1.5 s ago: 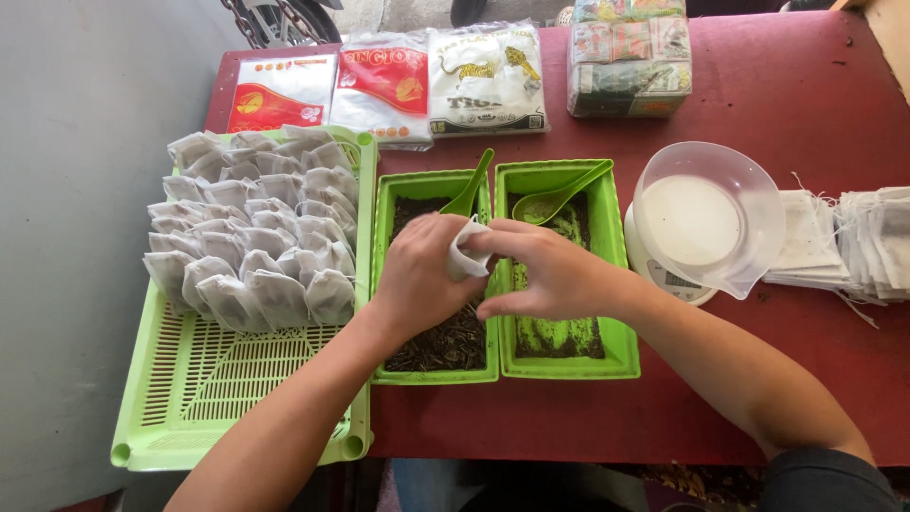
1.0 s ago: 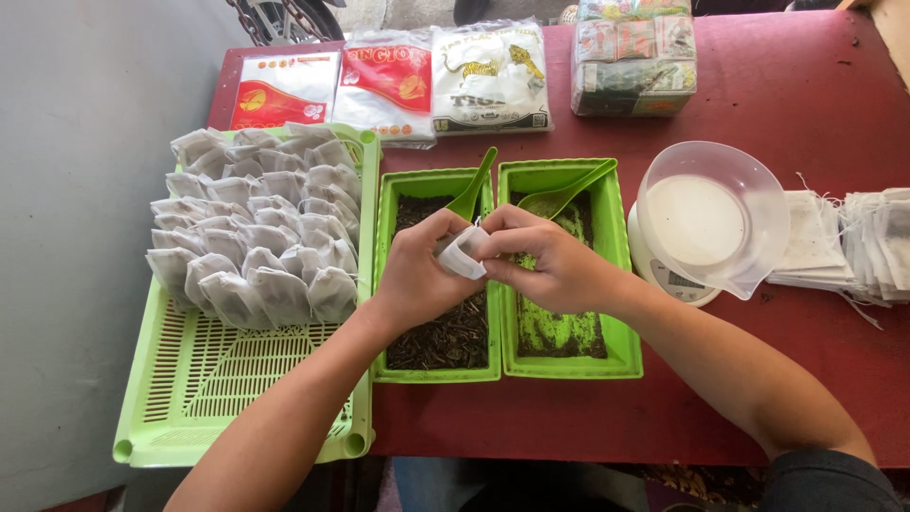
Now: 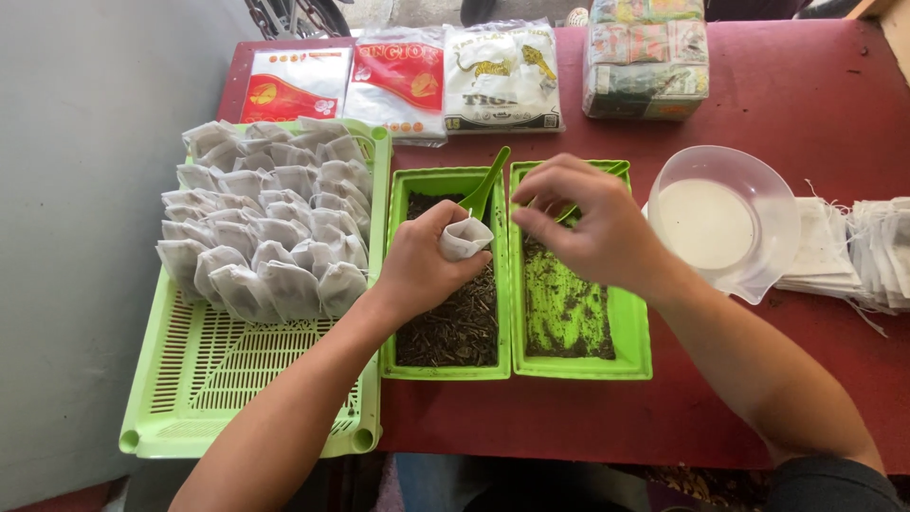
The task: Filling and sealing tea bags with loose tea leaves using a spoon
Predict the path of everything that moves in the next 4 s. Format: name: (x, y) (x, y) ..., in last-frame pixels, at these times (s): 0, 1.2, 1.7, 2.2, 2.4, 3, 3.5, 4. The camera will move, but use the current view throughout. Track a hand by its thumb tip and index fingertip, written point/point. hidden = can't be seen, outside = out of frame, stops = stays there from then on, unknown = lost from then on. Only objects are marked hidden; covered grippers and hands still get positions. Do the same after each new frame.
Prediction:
white drawstring tea bag: (464, 240) (445, 220) (426, 205) (408, 189) (405, 188) (386, 185) (394, 192) (399, 192)
green plastic spoon: (485, 186) (485, 186) (477, 199) (456, 201) (444, 201) (435, 212) (449, 190) (452, 214)
left hand: (483, 257)/(470, 232) (466, 231)/(456, 221) (447, 213)/(435, 201) (432, 193)/(420, 183) (432, 191)/(416, 183) (417, 183)/(402, 179) (423, 189)/(407, 186) (426, 191)/(414, 188)
right hand: (516, 215)/(509, 203) (478, 208)/(473, 201) (492, 175)/(492, 157) (459, 192)/(457, 179) (449, 206)/(443, 197) (441, 237)/(432, 230) (464, 213)/(450, 203) (455, 201)/(456, 216)

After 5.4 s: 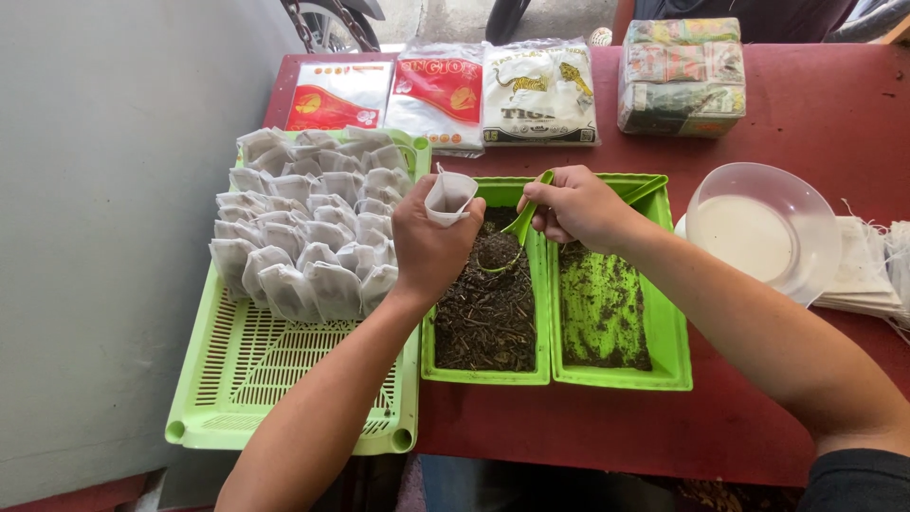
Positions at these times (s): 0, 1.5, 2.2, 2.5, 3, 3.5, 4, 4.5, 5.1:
white drawstring tea bag: (449, 199) (453, 201) (454, 201) (452, 200) (474, 211) (479, 224) (478, 221) (466, 217) (458, 213)
green plastic spoon: (516, 230) (512, 235) (514, 227) (522, 228) (532, 207) (530, 188) (523, 189) (492, 196) (469, 220)
left hand: (476, 202)/(464, 196) (473, 204)/(462, 198) (473, 203)/(461, 195) (471, 204)/(460, 194) (488, 223)/(483, 211) (485, 237)/(487, 230) (487, 239)/(483, 225) (488, 220)/(476, 208) (473, 220)/(477, 213)
right hand: (528, 190)/(525, 204) (518, 193)/(513, 211) (519, 186)/(518, 203) (528, 179)/(524, 198) (546, 152)/(536, 174) (558, 140)/(544, 162) (544, 151)/(531, 174) (492, 187)/(494, 194) (475, 235)/(467, 224)

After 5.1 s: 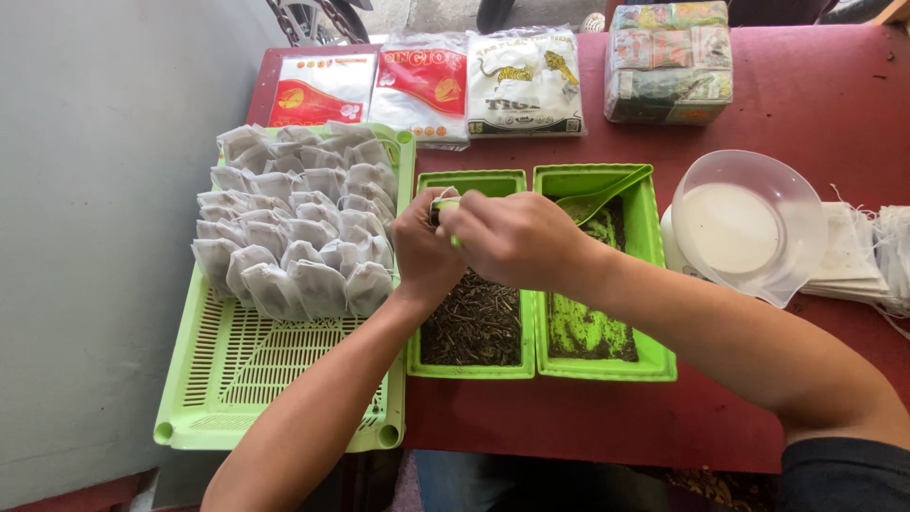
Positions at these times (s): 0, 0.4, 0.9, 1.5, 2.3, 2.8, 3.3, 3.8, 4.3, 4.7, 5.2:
white drawstring tea bag: (441, 208) (441, 213) (443, 212) (460, 223) (460, 218) (436, 197) (438, 199) (437, 198) (428, 195) (416, 190) (411, 188)
green plastic spoon: (449, 215) (455, 213) (459, 199) (471, 206) (504, 186) (484, 194) (489, 197) (490, 225) (498, 222) (504, 220) (498, 228)
left hand: (456, 215)/(460, 207) (468, 214)/(463, 198) (475, 222)/(471, 194) (492, 244)/(479, 211) (483, 240)/(470, 223) (459, 206)/(452, 203) (463, 206)/(452, 208) (460, 207)/(452, 209) (453, 196)/(444, 201) (443, 190)/(430, 197) (438, 189)/(430, 190)
right hand: (456, 230)/(447, 219) (467, 237)/(453, 230) (476, 227)/(464, 215) (485, 231)/(471, 214) (532, 184)/(508, 179) (498, 203)/(490, 204) (494, 218)/(493, 215) (490, 214)/(495, 223) (500, 189)/(504, 210) (515, 177)/(513, 198) (504, 184)/(502, 201)

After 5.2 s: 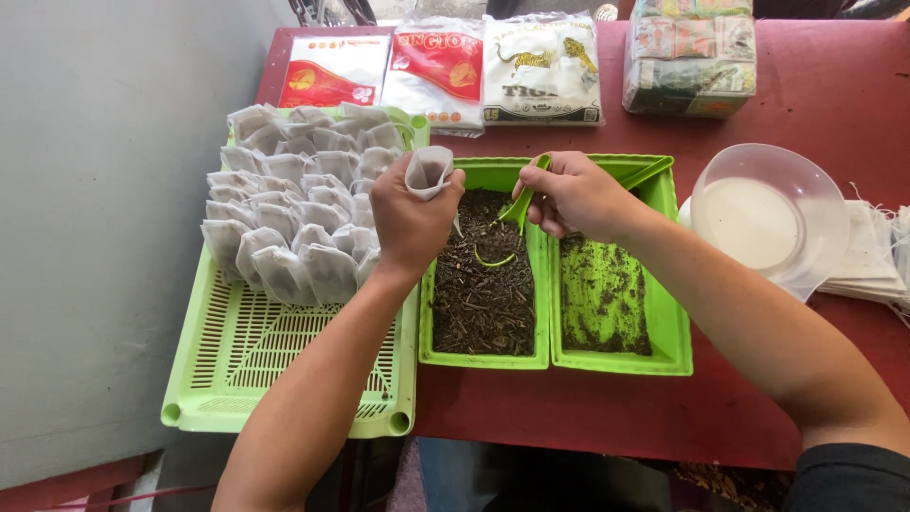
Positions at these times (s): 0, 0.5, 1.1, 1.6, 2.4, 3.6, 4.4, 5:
white drawstring tea bag: (428, 172) (442, 178) (460, 193) (451, 184) (485, 213) (476, 213) (486, 210) (488, 209)
green plastic spoon: (513, 216) (514, 216) (512, 213) (515, 212) (543, 169) (491, 190) (522, 181) (535, 190)
left hand: (456, 174)/(448, 175) (474, 188)/(468, 184) (489, 204)/(482, 199) (480, 183)/(471, 187) (487, 230)/(493, 193) (495, 223)/(485, 156) (498, 232)/(494, 191) (505, 243)/(498, 186)
right hand: (522, 171)/(518, 190) (523, 174)/(520, 190) (525, 171)/(519, 187) (529, 166)/(523, 184) (572, 126)/(558, 147) (487, 183)/(478, 179) (512, 177)/(499, 172) (533, 211)/(516, 191)

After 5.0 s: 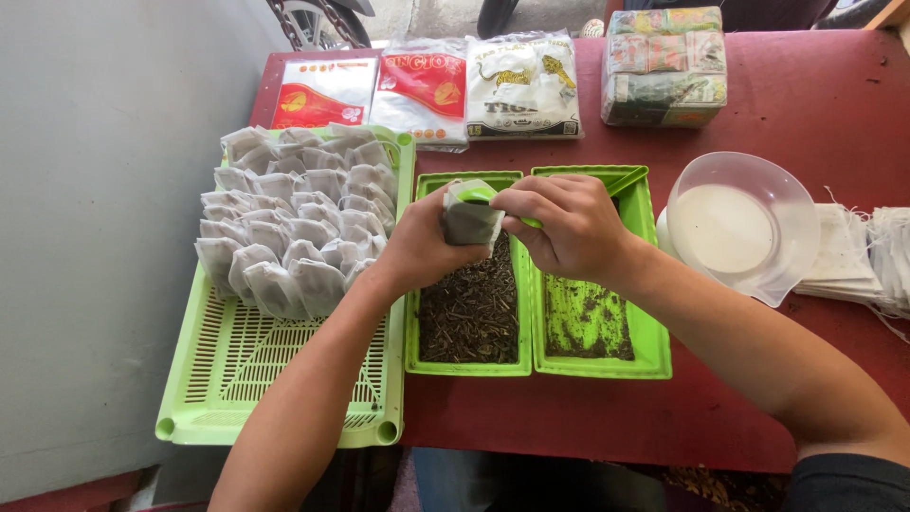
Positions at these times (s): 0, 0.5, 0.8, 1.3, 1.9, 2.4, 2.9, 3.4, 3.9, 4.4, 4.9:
white drawstring tea bag: (471, 220) (474, 225) (475, 224) (473, 216) (426, 171) (455, 189) (469, 206) (478, 215) (506, 224) (524, 231) (527, 233)
green plastic spoon: (492, 202) (473, 218) (488, 200) (495, 182) (501, 217) (509, 194) stops
left hand: (488, 253)/(480, 198) (490, 257)/(490, 228) (488, 258)/(488, 227) (488, 250)/(486, 216) (440, 190)/(434, 179) (486, 224)/(471, 194) (504, 223)/(498, 209) (514, 237)/(503, 230) (525, 243)/(516, 246) (533, 258)/(522, 257) (532, 256)/(522, 261)
right hand: (505, 222)/(490, 203) (505, 248)/(492, 218) (550, 184)/(528, 169) (561, 139)/(536, 150) (522, 168)/(514, 192) (511, 162)/(516, 154) (493, 196)/(492, 199) (497, 206)/(504, 205) (529, 212)/(526, 216) (540, 227)/(549, 238) (554, 222)/(556, 237)

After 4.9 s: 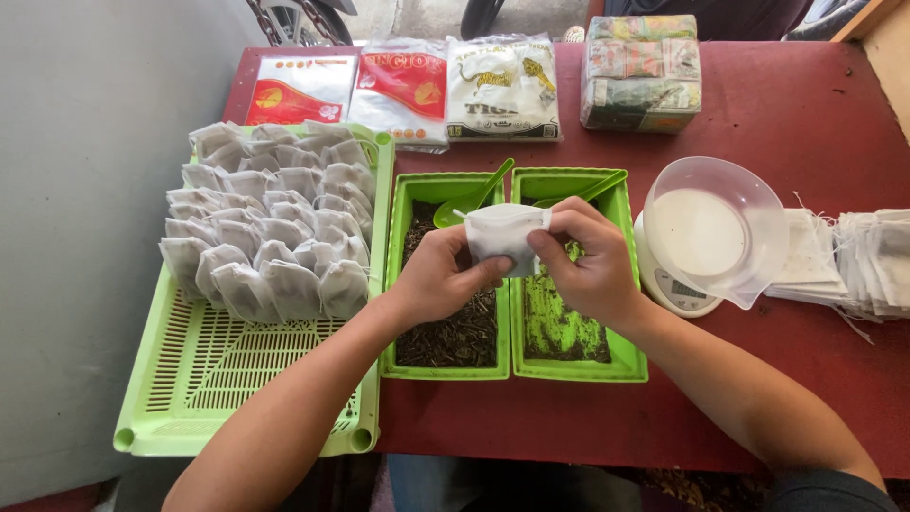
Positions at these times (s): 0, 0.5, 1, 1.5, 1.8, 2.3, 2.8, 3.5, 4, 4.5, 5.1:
white drawstring tea bag: (506, 238) (506, 246) (512, 249) (517, 235) (516, 238) (508, 237) (505, 244) (510, 242) (507, 253) (518, 264) (532, 244)
left hand: (511, 261)/(501, 265) (517, 261)/(509, 266) (511, 254)/(508, 251) (519, 266)/(517, 241) (516, 267)/(514, 255) (530, 264)/(521, 256) (532, 271)/(527, 267) (528, 277)/(518, 264) (484, 224)/(497, 235) (504, 232)/(515, 244) (533, 260)/(535, 223)
right hand: (533, 227)/(535, 242) (535, 231)/(533, 237) (542, 226)/(543, 229) (552, 224)/(545, 230) (554, 223)/(550, 231) (528, 237)/(530, 249) (529, 242)/(528, 245) (526, 242)/(532, 246) (523, 239)/(525, 227) (546, 229)/(541, 236) (534, 233)/(531, 232)

